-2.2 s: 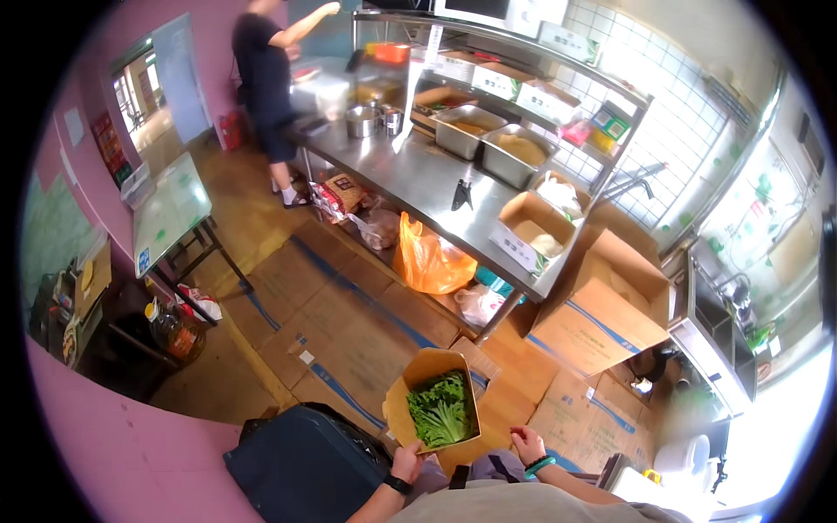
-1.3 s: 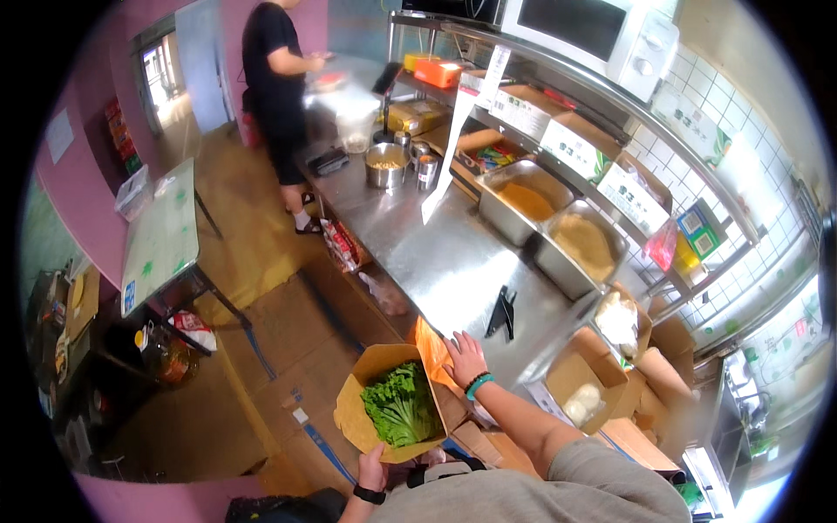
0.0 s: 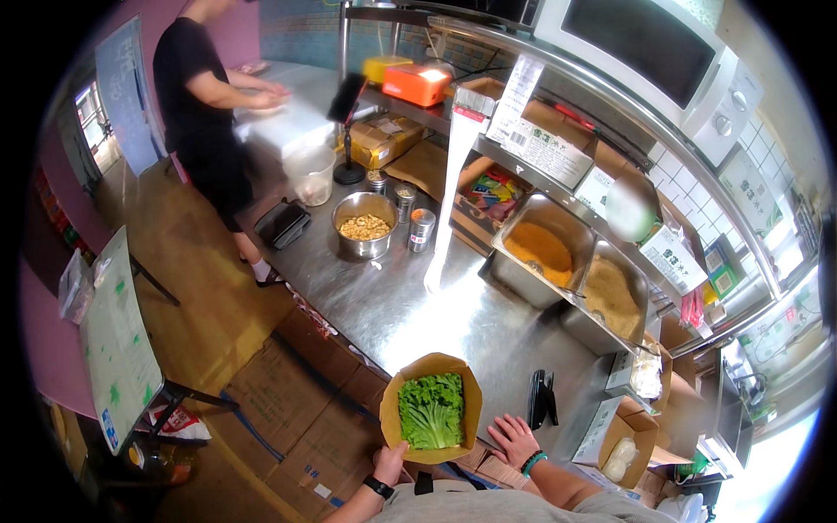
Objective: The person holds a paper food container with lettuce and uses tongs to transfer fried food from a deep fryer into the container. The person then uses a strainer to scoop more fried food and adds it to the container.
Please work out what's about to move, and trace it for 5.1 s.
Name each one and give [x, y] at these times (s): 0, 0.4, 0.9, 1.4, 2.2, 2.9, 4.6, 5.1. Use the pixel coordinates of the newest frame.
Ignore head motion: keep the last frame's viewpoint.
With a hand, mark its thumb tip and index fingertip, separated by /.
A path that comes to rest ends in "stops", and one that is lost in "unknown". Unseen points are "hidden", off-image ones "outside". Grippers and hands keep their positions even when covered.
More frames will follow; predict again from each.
brown paper container with lettuce: [430, 408] [430, 410] [431, 411] [435, 413] [412, 466] outside hidden hidden
left hand: [403, 445]/[408, 442] [403, 446]/[409, 441] [402, 444]/[407, 441] [403, 444]/[409, 446] [415, 509]/[417, 498] outside unknown

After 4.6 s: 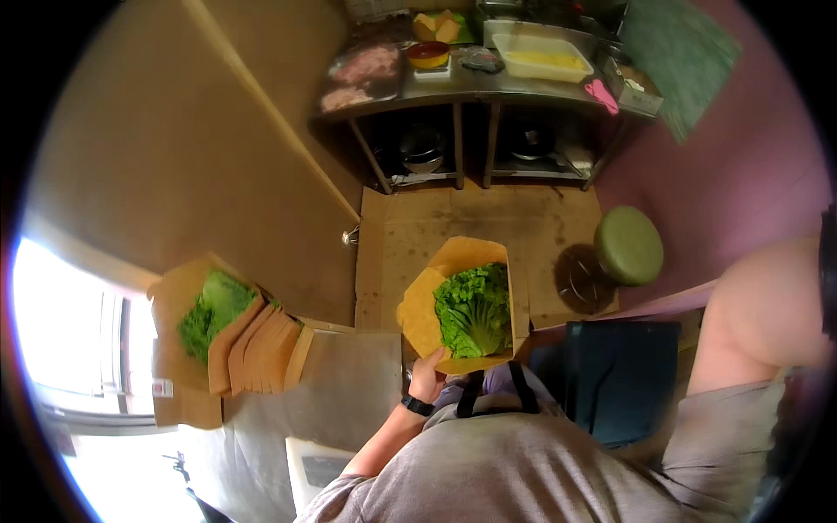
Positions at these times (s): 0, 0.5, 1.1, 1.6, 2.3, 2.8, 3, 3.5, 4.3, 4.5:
brown paper container with lettuce: [464, 307] [471, 227] [503, 129] [514, 71] [518, 68] [522, 69] stops
metal tongs with red handles: hidden [560, 1] [560, 1] [560, 1] [559, 15] outside [522, 20] [533, 13] [530, 26] [530, 17]
left hand: [440, 349]/[446, 339] [447, 262]/[456, 259] [485, 148]/[491, 149] [495, 79]/[500, 83] [505, 73]/[505, 79] [507, 73]/[509, 81] [505, 74]/[507, 81] [506, 74]/[508, 80] [505, 77]/[508, 83] [506, 80]/[508, 87]

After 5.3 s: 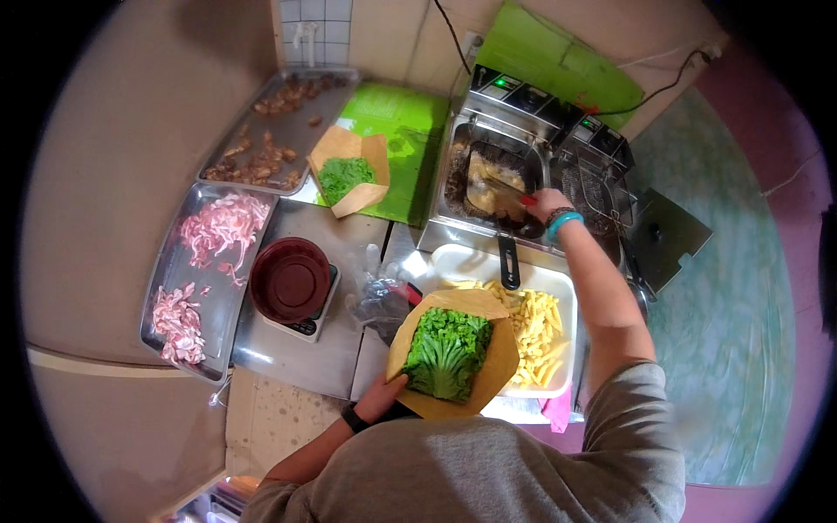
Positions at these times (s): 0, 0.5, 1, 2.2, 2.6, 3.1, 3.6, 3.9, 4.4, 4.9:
metal tongs with red handles: [515, 195] [537, 211] [528, 202] [521, 203] [523, 213] [514, 200] [536, 204] [535, 210] [525, 210] [513, 211]
right hand: [530, 209]/[536, 201] [572, 222]/[576, 208] [547, 217]/[555, 210] [540, 216]/[544, 207] [550, 225]/[549, 214] [528, 215]/[540, 209] [576, 221]/[577, 205] [565, 223]/[570, 215] [546, 224]/[549, 215] [535, 224]/[538, 213]

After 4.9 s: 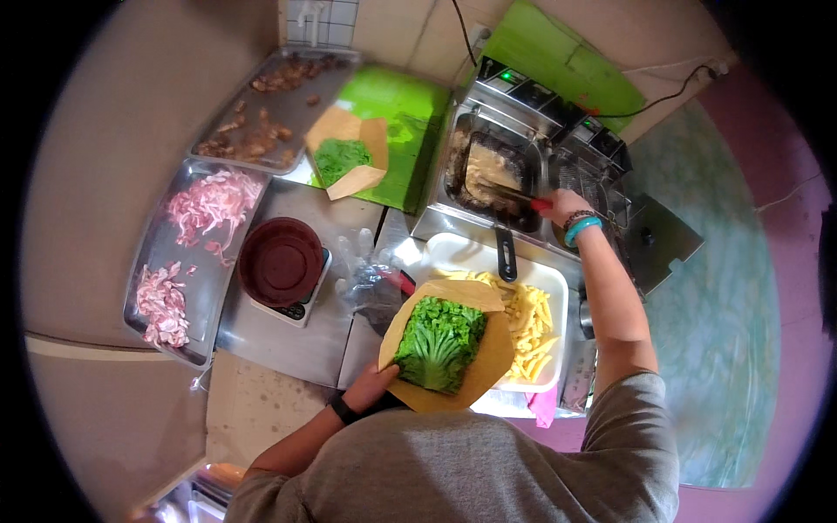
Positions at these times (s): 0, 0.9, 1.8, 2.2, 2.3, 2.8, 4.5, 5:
metal tongs with red handles: [519, 197] [537, 193] [537, 204] [513, 194] [521, 189] [508, 191] [531, 206] [515, 207]
right hand: [542, 213]/[545, 204] [577, 211]/[579, 206] [565, 215]/[567, 213] [538, 214]/[544, 205] [543, 209]/[549, 202] [531, 209]/[535, 201] [554, 230]/[558, 223] [530, 246]/[547, 249]

